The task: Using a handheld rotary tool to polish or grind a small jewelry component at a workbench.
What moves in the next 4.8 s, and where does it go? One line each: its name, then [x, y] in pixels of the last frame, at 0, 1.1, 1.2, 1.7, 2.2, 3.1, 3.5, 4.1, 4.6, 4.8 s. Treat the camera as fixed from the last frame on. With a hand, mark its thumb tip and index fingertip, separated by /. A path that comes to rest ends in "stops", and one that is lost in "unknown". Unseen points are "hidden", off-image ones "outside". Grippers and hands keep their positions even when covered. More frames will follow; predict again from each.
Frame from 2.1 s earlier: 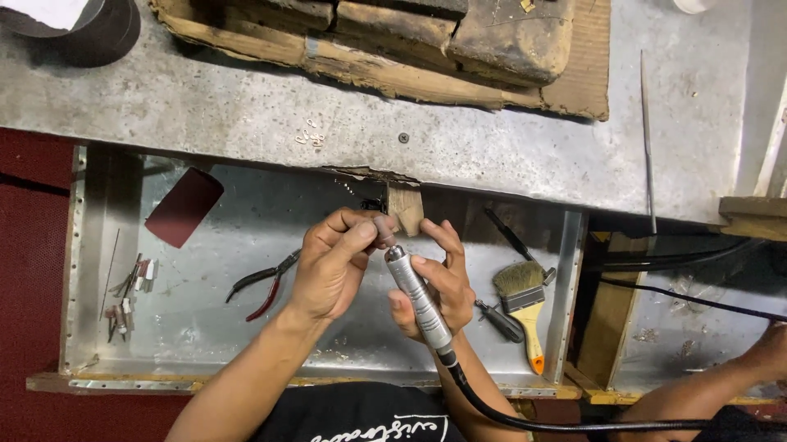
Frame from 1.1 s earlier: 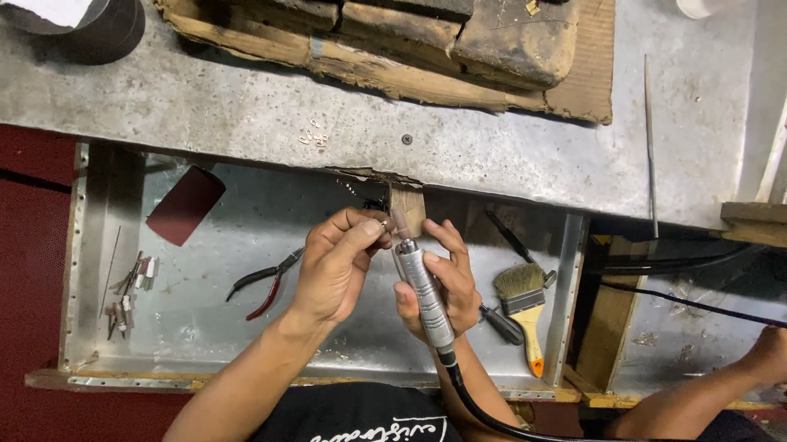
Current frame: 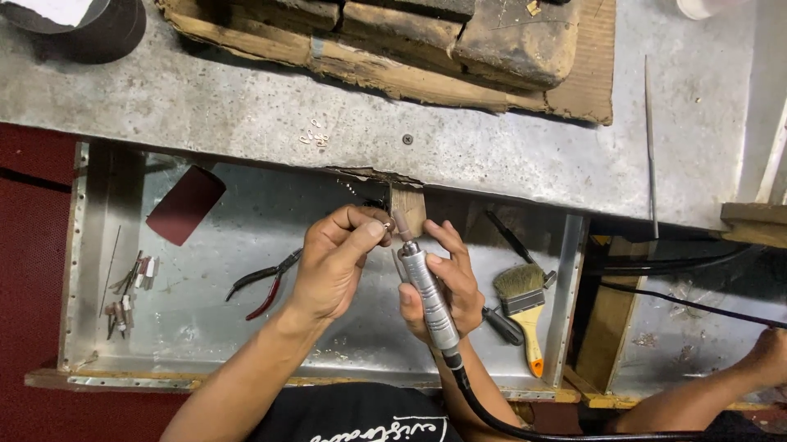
silver rotary tool handpiece: [428, 296] [421, 297] [421, 294] [459, 295] [439, 295] [416, 292] stops
tiny gold jewelry component: [387, 225] [380, 224] [384, 226] [413, 269] [383, 228] stops
left hand: [382, 228]/[379, 233] [381, 225]/[379, 235] [381, 228]/[379, 236] [407, 267]/[407, 273] [375, 226]/[376, 236] [380, 223]/[378, 228] stops
right hand: [399, 286]/[424, 258] [391, 290]/[417, 263] [392, 284]/[416, 261] [417, 269]/[448, 266] [412, 296]/[433, 253] [388, 286]/[413, 255] [393, 283]/[420, 254] [393, 280]/[420, 252] [391, 285]/[415, 255] [396, 286]/[418, 260]

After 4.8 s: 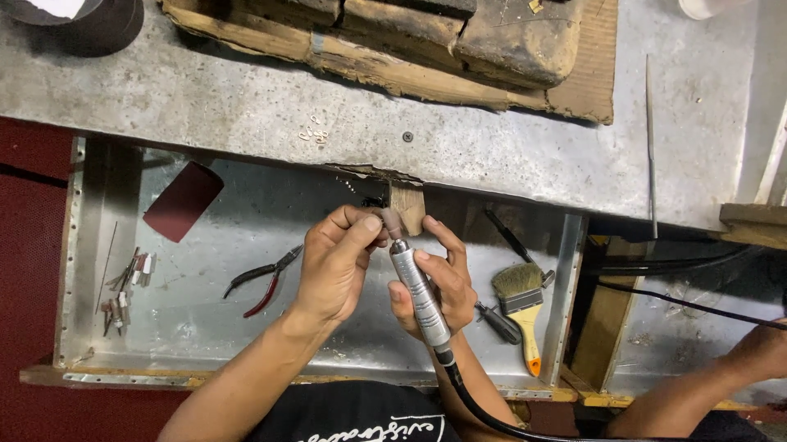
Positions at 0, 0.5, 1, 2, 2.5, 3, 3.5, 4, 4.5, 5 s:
silver rotary tool handpiece: [419, 292] [424, 292] [416, 292] [443, 289] [470, 287] [465, 279] [469, 281] [435, 295] [416, 291] [438, 283]
tiny gold jewelry component: [382, 220] [385, 220] [379, 220] [394, 250] [413, 265] [417, 265] [418, 263] [380, 225] [378, 219] [386, 227]
left hand: [382, 220]/[377, 230] [380, 220]/[376, 229] [378, 220]/[378, 231] [396, 248]/[390, 253] [408, 269]/[410, 252] [410, 261]/[417, 269] [409, 263]/[412, 262] [373, 224]/[372, 234] [378, 221]/[375, 231] [381, 227]/[379, 234]
right hand: [395, 285]/[417, 259] [398, 282]/[423, 255] [391, 284]/[414, 255] [396, 265]/[415, 262] [423, 266]/[457, 249] [425, 267]/[459, 236] [434, 260]/[463, 242] [407, 296]/[426, 255] [388, 284]/[413, 251] [401, 276]/[429, 252]

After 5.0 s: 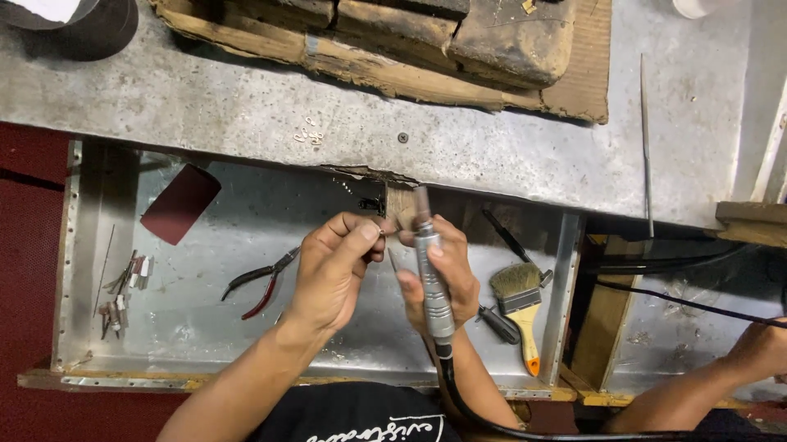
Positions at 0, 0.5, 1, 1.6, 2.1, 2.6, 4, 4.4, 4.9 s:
silver rotary tool handpiece: [434, 282] [453, 283] [430, 292] [421, 296] [421, 293] [421, 293] [429, 290] stops
tiny gold jewelry component: [381, 227] [401, 254] [381, 219] [378, 219] stops
left hand: [377, 227]/[375, 234] [397, 259]/[397, 250] [375, 223]/[373, 216] [383, 225]/[379, 217] [382, 222]/[379, 215] [385, 219]/[383, 212] [375, 217]/[377, 210] [380, 214]/[383, 209] [383, 215]/[384, 209]
right hand: [397, 276]/[424, 251] [407, 257]/[438, 253] [402, 290]/[424, 250] [397, 289]/[415, 261] [395, 282]/[418, 256] stops

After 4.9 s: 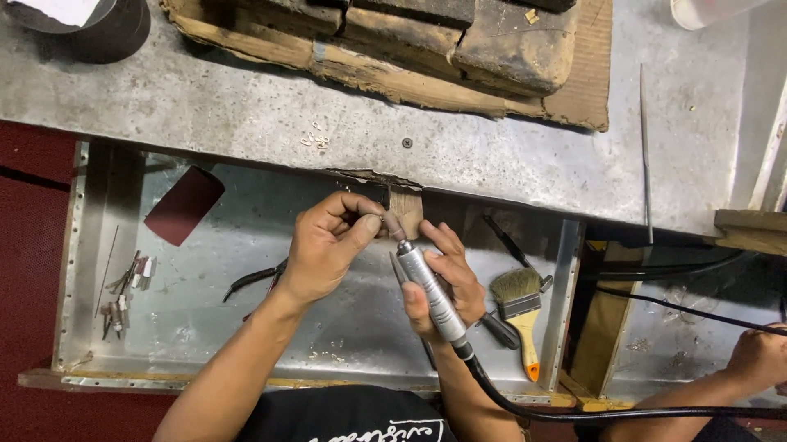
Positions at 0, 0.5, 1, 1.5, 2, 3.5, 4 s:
silver rotary tool handpiece: [430, 292] [426, 295] [419, 296] [419, 297] [431, 297] [450, 303] [459, 311]
tiny gold jewelry component: [381, 217] [386, 224] [382, 223] [382, 224] [363, 209] hidden hidden
tiny gold jewelry component: hidden hidden hidden hidden hidden [358, 301] [409, 294]
left hand: [388, 218]/[389, 213] [379, 228]/[375, 223] [389, 227]/[385, 224] [387, 228]/[384, 223] [360, 211]/[359, 213] [352, 306]/[352, 300] [402, 302]/[398, 291]
right hand: [403, 284]/[425, 258] [400, 282]/[425, 260] [392, 284]/[418, 262] [393, 285]/[419, 263] [404, 286]/[429, 261] [420, 301]/[441, 276] [417, 299]/[445, 287]

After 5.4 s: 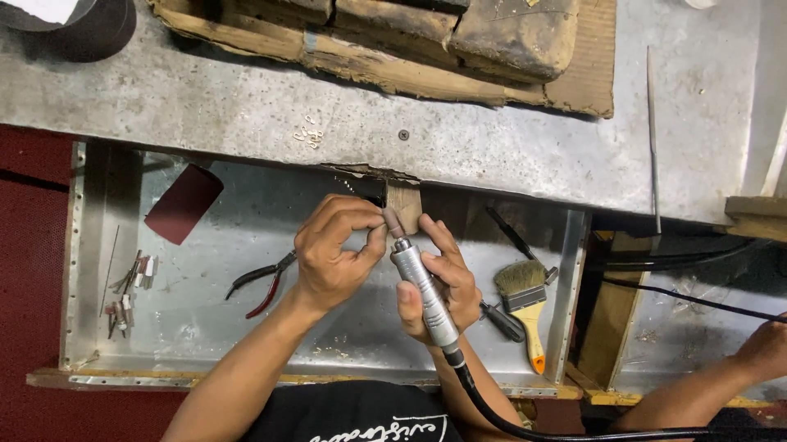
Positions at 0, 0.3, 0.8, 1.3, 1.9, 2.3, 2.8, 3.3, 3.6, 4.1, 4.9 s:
silver rotary tool handpiece: [424, 293] [429, 292] [421, 289] [425, 288] [420, 295] [419, 299] [423, 296] [447, 286] [455, 291] [446, 290] [422, 296]
tiny gold jewelry component: [385, 222] [389, 222] [388, 224] [390, 221] [386, 220] [384, 222] [388, 222] [400, 245] [414, 256] [409, 259] [389, 218]
left hand: [380, 215]/[383, 223] [381, 216]/[384, 221] [383, 216]/[384, 221] [384, 218]/[386, 223] [383, 217]/[382, 221] [381, 217]/[381, 219] [383, 219]/[383, 221] [395, 245]/[396, 246] [402, 260]/[415, 261] [402, 256]/[404, 260] [382, 214]/[383, 217]
right hand: [400, 281]/[420, 259] [404, 278]/[425, 257] [393, 279]/[420, 256] [397, 275]/[423, 254] [395, 283]/[419, 261] [394, 287]/[419, 266] [399, 284]/[421, 263] [413, 272]/[437, 257] [414, 266]/[446, 261] [407, 262]/[424, 263] [398, 285]/[420, 262]

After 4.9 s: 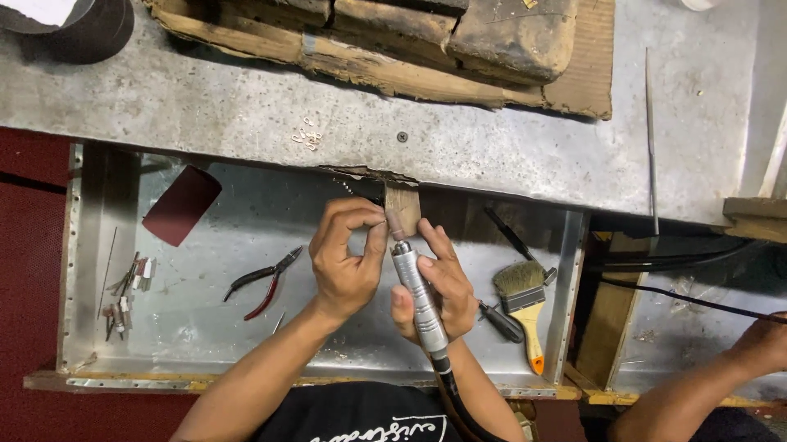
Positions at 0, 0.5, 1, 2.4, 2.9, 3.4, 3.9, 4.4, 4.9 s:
silver rotary tool handpiece: [419, 298] [422, 296] [421, 296] [427, 305] [434, 304] [432, 307] [423, 307] [420, 307] [423, 301]
right hand: [395, 287]/[418, 263] [395, 284]/[421, 260] [395, 285]/[420, 260] [406, 291]/[423, 267] [416, 290]/[429, 268] [413, 296]/[428, 272] [400, 295]/[419, 273] stops

